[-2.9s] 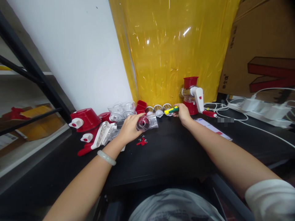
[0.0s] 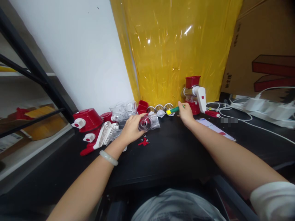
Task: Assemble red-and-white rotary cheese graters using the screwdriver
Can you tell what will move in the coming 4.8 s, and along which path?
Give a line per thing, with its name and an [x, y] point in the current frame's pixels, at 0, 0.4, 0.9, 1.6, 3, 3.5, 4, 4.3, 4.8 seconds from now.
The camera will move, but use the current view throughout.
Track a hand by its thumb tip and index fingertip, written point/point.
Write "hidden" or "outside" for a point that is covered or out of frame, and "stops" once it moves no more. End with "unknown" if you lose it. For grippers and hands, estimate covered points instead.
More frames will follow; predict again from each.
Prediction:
clear plastic grater housing: [149, 122] [149, 121] [149, 121] [149, 121] [150, 122] [149, 122] [149, 118] [149, 116] [147, 114]
left hand: [145, 130]/[147, 114] [146, 130]/[146, 114] [146, 131]/[147, 114] [146, 130]/[147, 114] [146, 130]/[147, 115] [146, 130]/[146, 115] [143, 123]/[146, 114] [139, 122]/[149, 116] [135, 119]/[146, 115]

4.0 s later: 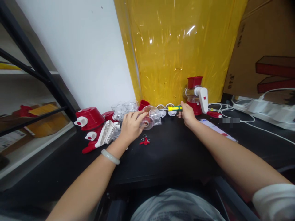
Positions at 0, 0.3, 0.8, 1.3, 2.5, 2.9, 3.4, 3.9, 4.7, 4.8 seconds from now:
green and yellow screwdriver: [174, 109] [176, 108] [175, 107] [174, 107] [175, 107] [172, 111] [164, 120] [162, 121] [167, 123] [167, 123]
clear plastic grater housing: [150, 118] [151, 116] [149, 114] [147, 113] [148, 113] [144, 112] [144, 112] [144, 112] [137, 110] [138, 109]
left hand: [144, 123]/[147, 113] [141, 122]/[150, 116] [137, 118]/[148, 115] [137, 118]/[147, 114] [137, 118]/[148, 113] [140, 119]/[136, 107] unknown
right hand: [181, 101]/[180, 106] [184, 103]/[180, 104] [181, 100]/[180, 107] [182, 104]/[178, 105] [181, 100]/[182, 108] [177, 103]/[179, 109] [168, 115]/[169, 116] [166, 118]/[166, 117] [144, 130]/[143, 110] [140, 125]/[141, 106]

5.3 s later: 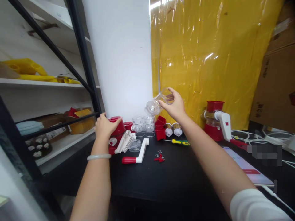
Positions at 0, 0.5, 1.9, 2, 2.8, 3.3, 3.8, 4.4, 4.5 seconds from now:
clear plastic grater housing: [158, 104] [172, 111] [182, 127] [182, 127] [183, 131] [182, 131] [183, 134] stops
red grater base with white knob: [115, 126] [126, 115] [186, 158] [185, 159] [183, 161] stops
left hand: [121, 118]/[105, 113] [137, 117]/[119, 105] [189, 156]/[185, 141] [189, 156]/[186, 143] [190, 156]/[181, 139] stops
right hand: [159, 102]/[166, 88] [170, 97]/[178, 92] [177, 120]/[171, 107] [178, 120]/[171, 107] [184, 116]/[177, 106] [179, 124]/[177, 113] [172, 117]/[184, 117] [172, 114]/[176, 114] [173, 113]/[177, 114]

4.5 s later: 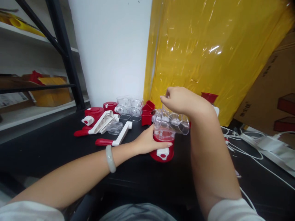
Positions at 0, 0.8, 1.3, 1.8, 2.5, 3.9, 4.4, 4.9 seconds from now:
clear plastic grater housing: [168, 123] [169, 125] [170, 121] [170, 116] [174, 113] [168, 114] [159, 107] [165, 112]
red grater base with white knob: [162, 149] [162, 149] [163, 146] [162, 143] [162, 140] [160, 140] [160, 133] [159, 137]
metal grating drum with white ends: hidden hidden hidden hidden hidden hidden [175, 121] [181, 101]
left hand: [172, 146]/[167, 129] [172, 146]/[166, 128] [169, 138]/[165, 127] [166, 134]/[159, 124] [163, 132]/[158, 121] [163, 130]/[156, 119] [157, 123]/[149, 115] [160, 128]/[152, 116]
right hand: [162, 97]/[166, 100] [162, 100]/[167, 102] [163, 96]/[168, 99] [170, 94]/[171, 96] [178, 90]/[175, 93] [177, 99]/[181, 103] [170, 118]/[174, 117] [177, 102]/[184, 93]

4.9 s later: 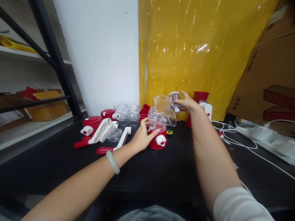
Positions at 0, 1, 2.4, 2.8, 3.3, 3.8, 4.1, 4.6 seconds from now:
red grater base with white knob: [158, 139] [157, 139] [157, 139] [156, 137] [155, 134] [155, 131] [154, 131] [155, 135]
metal grating drum with white ends: [176, 102] [176, 117] [165, 118] [164, 118] [165, 120] [166, 118] [165, 117] [165, 117]
left hand: [158, 130]/[150, 119] [157, 132]/[149, 116] [156, 132]/[145, 115] [155, 133]/[145, 112] [154, 134]/[144, 111] [157, 134]/[146, 111] [157, 135]/[146, 110] [132, 125]/[124, 124]
right hand: [172, 103]/[178, 93] [180, 112]/[181, 113] [176, 117]/[170, 120] [175, 117]/[171, 121] [175, 117]/[172, 122] [177, 118]/[173, 124] [173, 118]/[171, 119] [168, 121]/[170, 117]

